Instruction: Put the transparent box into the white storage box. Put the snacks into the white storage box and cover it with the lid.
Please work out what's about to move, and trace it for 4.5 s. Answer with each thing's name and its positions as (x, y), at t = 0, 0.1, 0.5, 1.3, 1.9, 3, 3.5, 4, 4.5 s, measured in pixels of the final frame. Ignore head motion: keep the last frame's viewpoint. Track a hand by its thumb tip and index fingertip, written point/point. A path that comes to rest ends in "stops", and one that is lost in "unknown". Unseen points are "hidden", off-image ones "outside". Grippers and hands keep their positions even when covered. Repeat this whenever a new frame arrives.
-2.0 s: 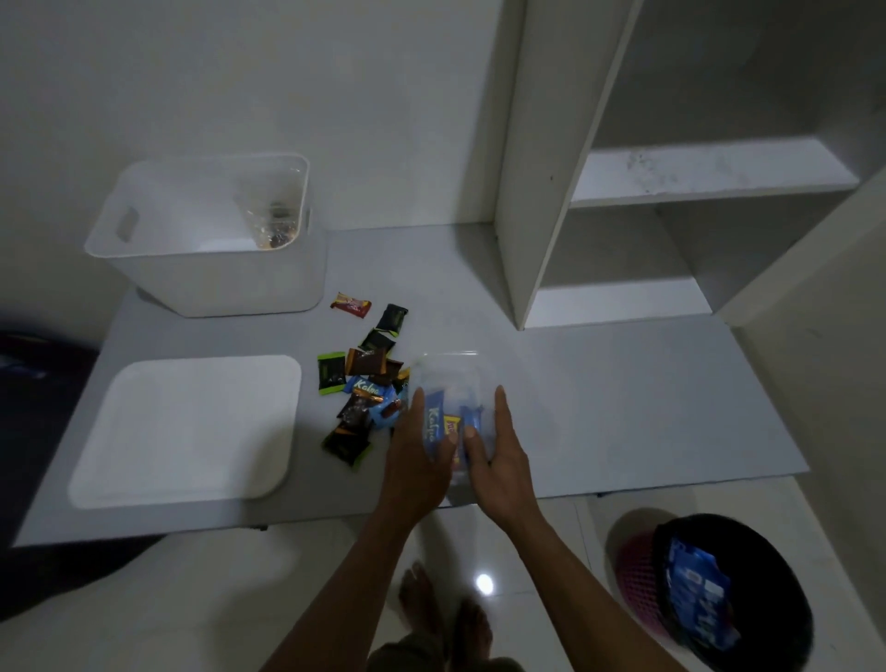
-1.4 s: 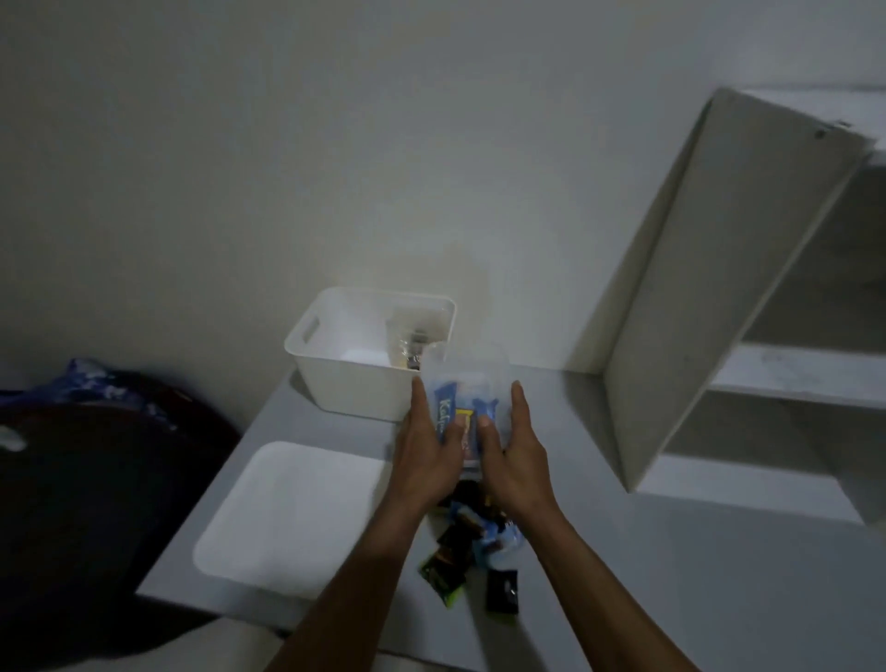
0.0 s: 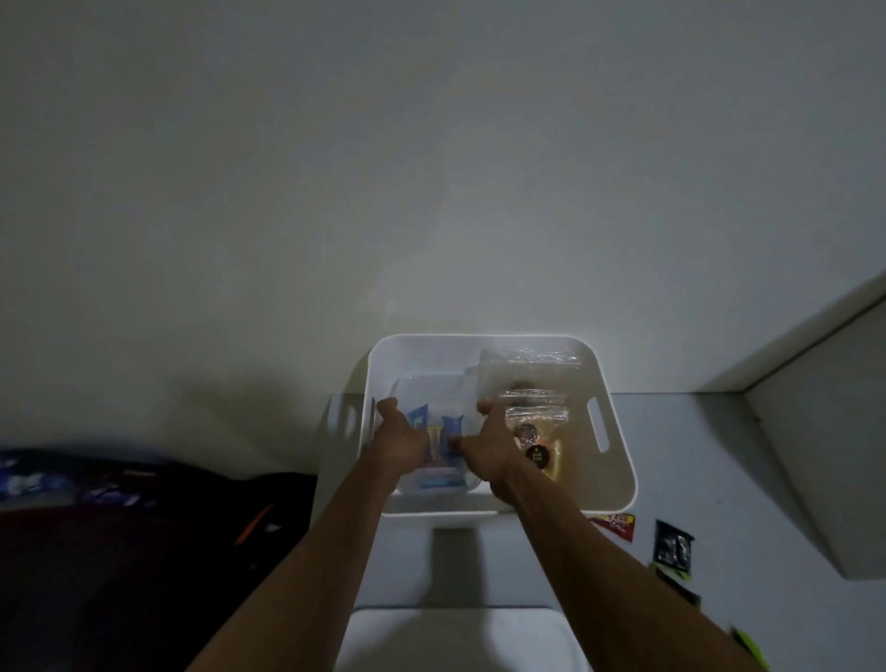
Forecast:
handful of blue and brown snack packets: outside outside outside outside outside (645, 665) (651, 667) (634, 543) (508, 413)
handful of light blue and black snack packets: outside outside outside outside outside outside outside (805, 559) (599, 410)
left hand: (430, 441)/(394, 403) (425, 440)/(400, 402) (429, 462)/(390, 406) (643, 540)/(617, 500) outside outside/(667, 669) outside (748, 599)/(697, 582) (564, 416)/(528, 418)
right hand: (447, 448)/(477, 410) (445, 450)/(477, 412) (447, 452)/(473, 411) (803, 573)/(805, 523) outside (741, 671)/(746, 637) outside/(759, 649) (802, 566)/(791, 510) (589, 409)/(591, 384)

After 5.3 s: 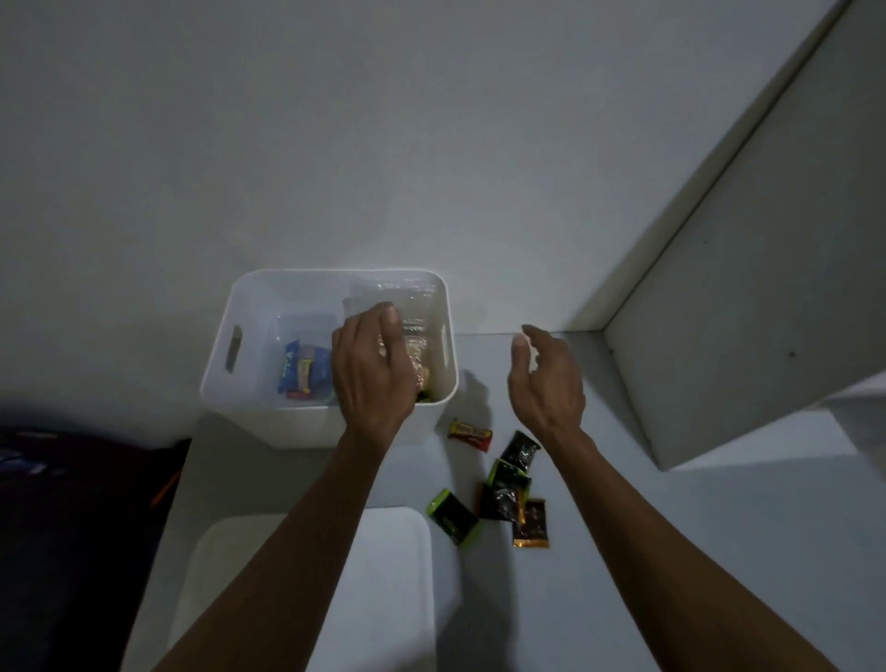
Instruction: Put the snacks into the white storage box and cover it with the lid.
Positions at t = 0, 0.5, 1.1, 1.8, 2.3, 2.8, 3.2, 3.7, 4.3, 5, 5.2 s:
handful of blue and brown snack packets: (365, 369) (369, 388) (369, 388) (369, 388) (369, 388) hidden hidden hidden hidden hidden hidden
handful of red, green and brown snack packets: (467, 492) (475, 478) (461, 444) (462, 478) (477, 477) (478, 483) (441, 376) (370, 328) hidden hidden hidden
handful of black, green and orange snack packets: (516, 482) (517, 463) (529, 456) (541, 477) (530, 484) (543, 485) (519, 372) (419, 326) (409, 392) hidden hidden
left hand: (383, 314)/(394, 318) (500, 502)/(496, 489) (491, 452)/(478, 422) (499, 478)/(477, 460) (499, 478)/(481, 471) (504, 478)/(495, 476) (471, 365)/(458, 360) (379, 311)/(366, 316) (350, 342)/(350, 337) outside/(227, 649) outside/(177, 656)
right hand: (523, 337)/(524, 326) (518, 493)/(509, 466) (516, 456)/(516, 424) (529, 481)/(539, 463) (527, 468)/(535, 452) (539, 475)/(545, 455) (510, 354)/(521, 329) (406, 313)/(420, 295) (444, 351)/(446, 326) (421, 625)/(452, 565) (398, 656)/(438, 598)

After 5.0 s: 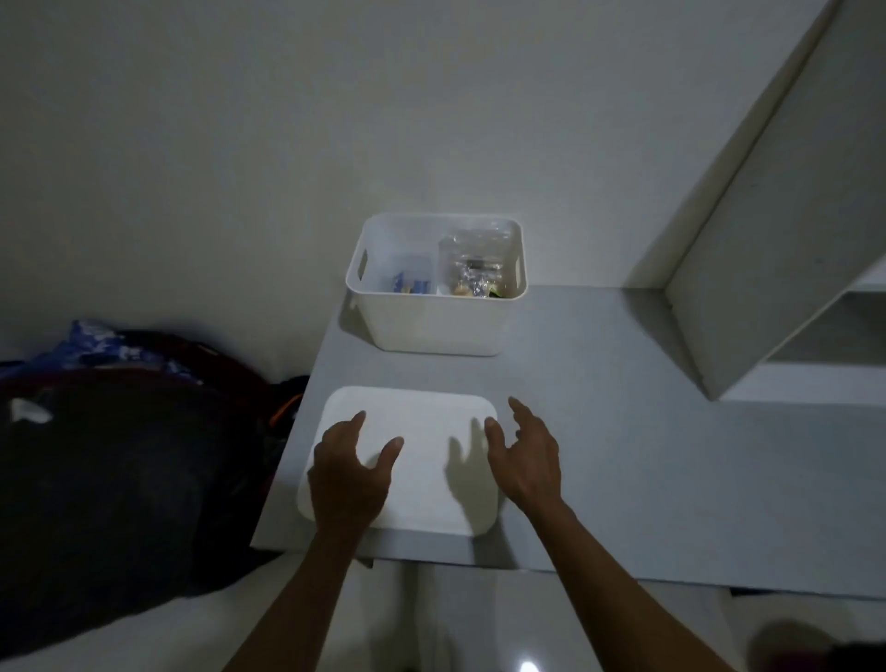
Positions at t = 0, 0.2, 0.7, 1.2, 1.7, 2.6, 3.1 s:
white lid: (404, 459) (404, 459) (418, 459) (423, 461) (441, 359) (449, 295) (448, 299)
left hand: (400, 440)/(362, 417) (364, 467)/(322, 440) (357, 471)/(322, 441) (361, 489)/(320, 452) (354, 390)/(304, 345) (410, 268)/(366, 246) (412, 266)/(371, 246)
right hand: (490, 418)/(514, 397) (470, 457)/(501, 436) (457, 469)/(493, 451) (450, 487)/(495, 465) (461, 394)/(525, 366) (478, 257)/(520, 247) (481, 257)/(518, 249)

